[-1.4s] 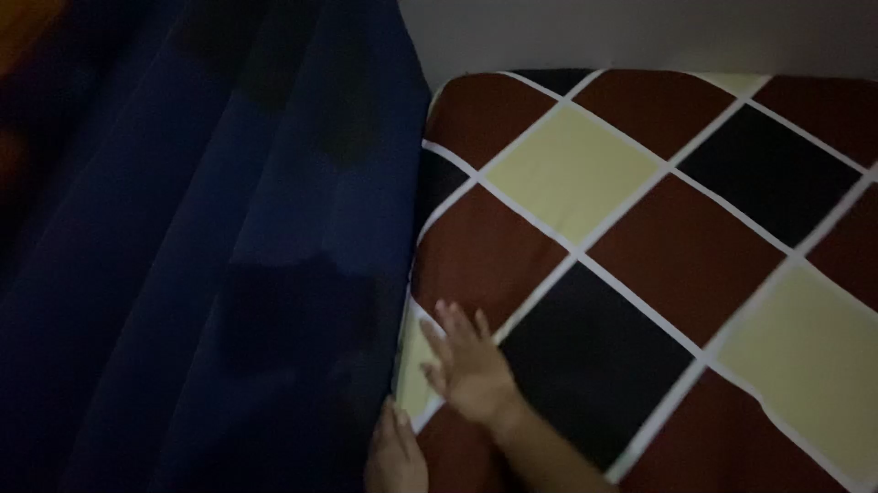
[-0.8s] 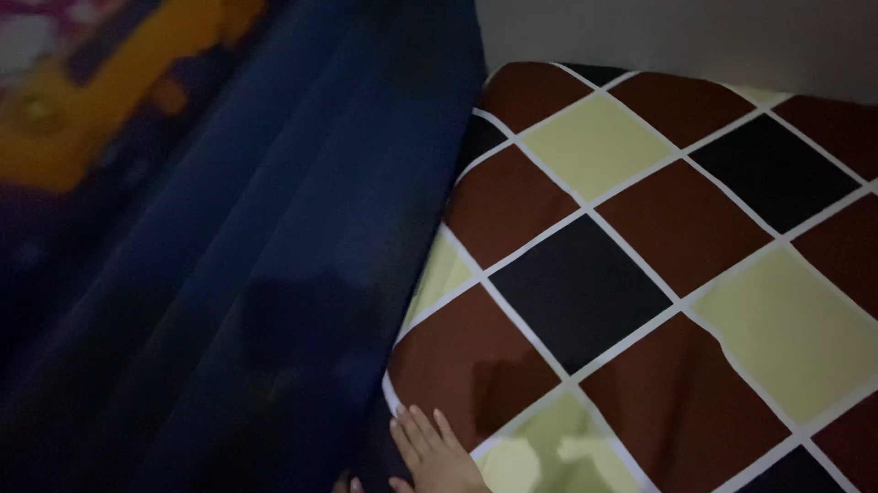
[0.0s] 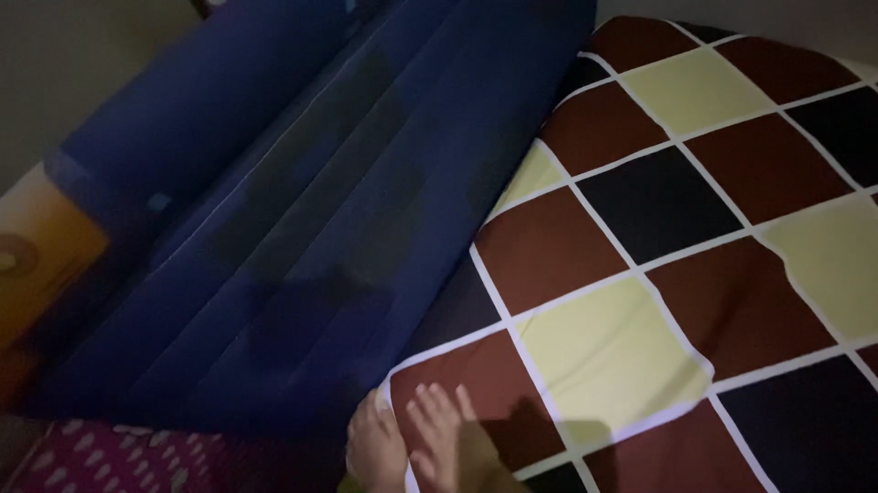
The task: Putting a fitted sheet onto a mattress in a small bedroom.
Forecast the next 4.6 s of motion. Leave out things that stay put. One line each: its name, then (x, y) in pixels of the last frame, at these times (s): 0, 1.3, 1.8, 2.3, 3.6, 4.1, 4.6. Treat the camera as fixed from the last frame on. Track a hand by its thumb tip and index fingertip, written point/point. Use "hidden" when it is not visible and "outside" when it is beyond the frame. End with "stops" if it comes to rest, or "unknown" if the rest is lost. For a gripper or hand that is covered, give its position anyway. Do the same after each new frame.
brown, black and cream checkered fitted sheet: (672, 281) (737, 290) (864, 231) stops
left hand: (385, 402)/(376, 387) (533, 485)/(532, 484) unknown
right hand: (416, 461)/(413, 404) (602, 490)/(599, 481) (646, 464)/(640, 442) (777, 489)/(814, 437) unknown

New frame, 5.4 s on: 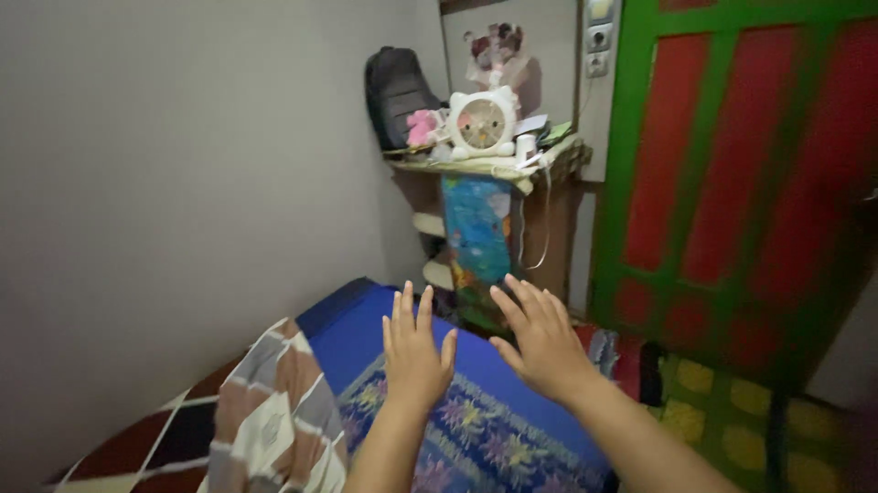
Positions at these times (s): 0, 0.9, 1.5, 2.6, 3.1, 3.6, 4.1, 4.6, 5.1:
left hand: (452, 338)/(426, 293) (586, 251)/(567, 214) (590, 220)/(573, 188) (558, 162)/(543, 137) (538, 167)/(523, 143) (476, 167)/(459, 144) (424, 170)/(404, 148) (401, 177)/(380, 158) (363, 201)/(338, 179)
right hand: (493, 341)/(497, 289) (622, 252)/(625, 209) (624, 212)/(627, 174) (582, 154)/(580, 122) (560, 157)/(555, 127) (496, 157)/(488, 130) (437, 159)/(425, 132) (409, 163)/(395, 135) (370, 178)/(353, 152)

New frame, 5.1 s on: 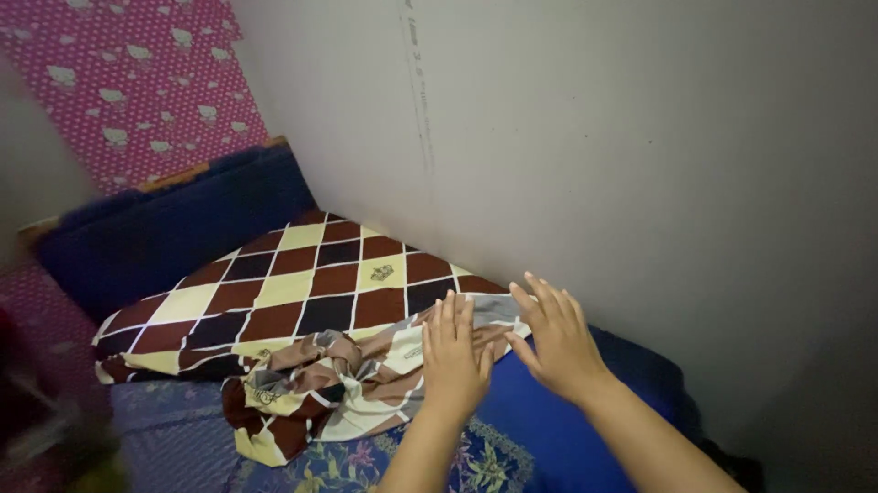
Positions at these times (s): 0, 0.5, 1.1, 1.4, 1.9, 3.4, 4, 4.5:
brown, black and cream checkered fitted sheet: (309, 322) (309, 322) (309, 322) (309, 322) (309, 322) (409, 295) (444, 299) (443, 305)
left hand: (488, 347)/(466, 296) (481, 325)/(458, 285) (525, 334)/(504, 296) (529, 350)/(511, 315) (518, 372)/(505, 350) (550, 363)/(547, 370) (530, 325)/(518, 303) (612, 372)/(607, 370)
right hand: (509, 336)/(516, 284) (490, 315)/(490, 268) (524, 303)/(526, 264) (534, 328)/(536, 297) (542, 358)/(540, 330) (555, 351)/(562, 336) (592, 344)/(590, 346) (610, 340)/(611, 333)

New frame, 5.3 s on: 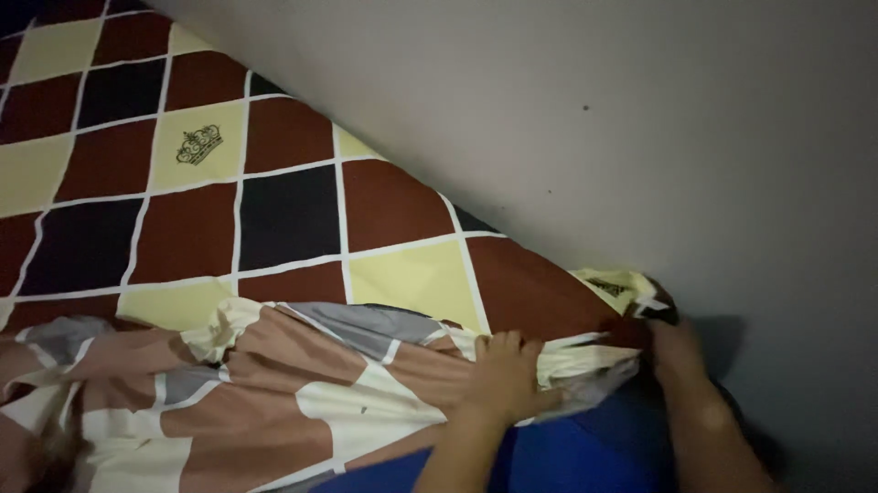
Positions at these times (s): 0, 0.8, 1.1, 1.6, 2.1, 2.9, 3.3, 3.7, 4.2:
brown, black and cream checkered fitted sheet: (254, 281) (297, 280) (316, 280) (352, 290) (366, 304) (368, 306) (383, 299) (359, 303) (327, 306)
left hand: (562, 395)/(536, 346) (655, 454)/(641, 439) (599, 409)/(581, 383) (663, 453)/(655, 435) (666, 362)/(647, 347) (683, 373)/(664, 345) (722, 414)/(703, 377) (660, 359)/(632, 322) (579, 339)/(554, 300)
right hand: (643, 317)/(657, 321) (688, 351)/(669, 335) (695, 339)/(677, 337) (673, 365)/(663, 364) (695, 371)/(679, 387) (693, 372)/(681, 371) (704, 377)/(693, 365) (669, 392)/(664, 376) (650, 344)/(656, 349)

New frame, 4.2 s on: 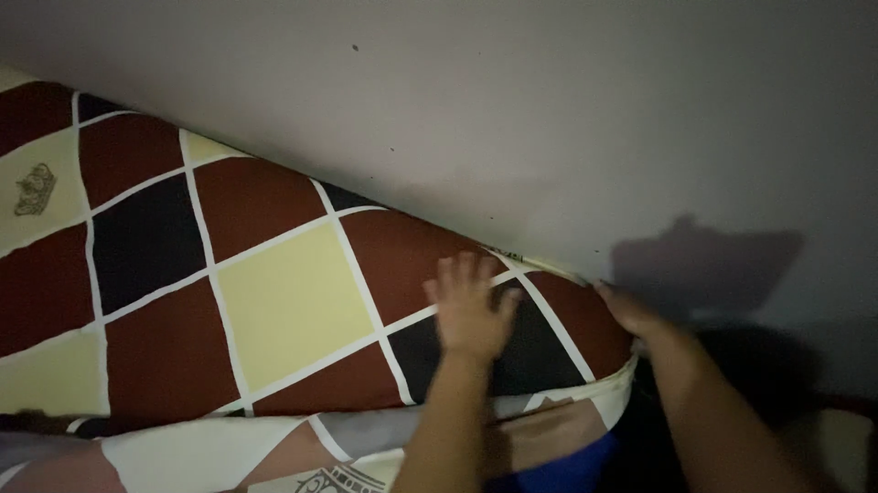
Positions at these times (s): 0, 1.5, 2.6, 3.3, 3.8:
brown, black and cream checkered fitted sheet: (268, 315) (194, 322) (161, 349) (159, 360) (174, 353)
left hand: (513, 290)/(485, 256) (272, 411)/(252, 377) outside/(216, 489) outside outside
right hand: (598, 278)/(610, 281) (329, 423)/(326, 377) (237, 488)/(243, 434) outside outside

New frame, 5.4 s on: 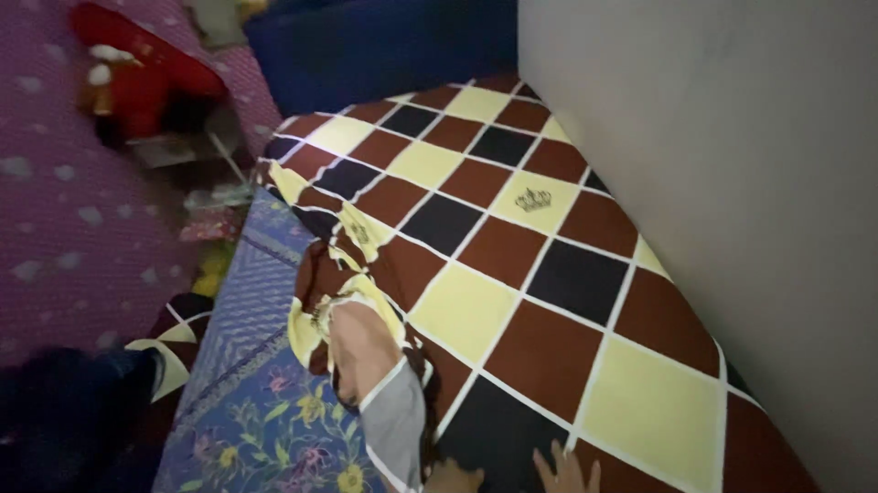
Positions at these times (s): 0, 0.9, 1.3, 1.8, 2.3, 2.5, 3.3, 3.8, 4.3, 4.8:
right hand: (524, 481)/(538, 443) (363, 413)/(387, 345) (228, 425)/(243, 343) (20, 478)/(16, 385) outside outside outside outside outside (75, 230)/(74, 180)

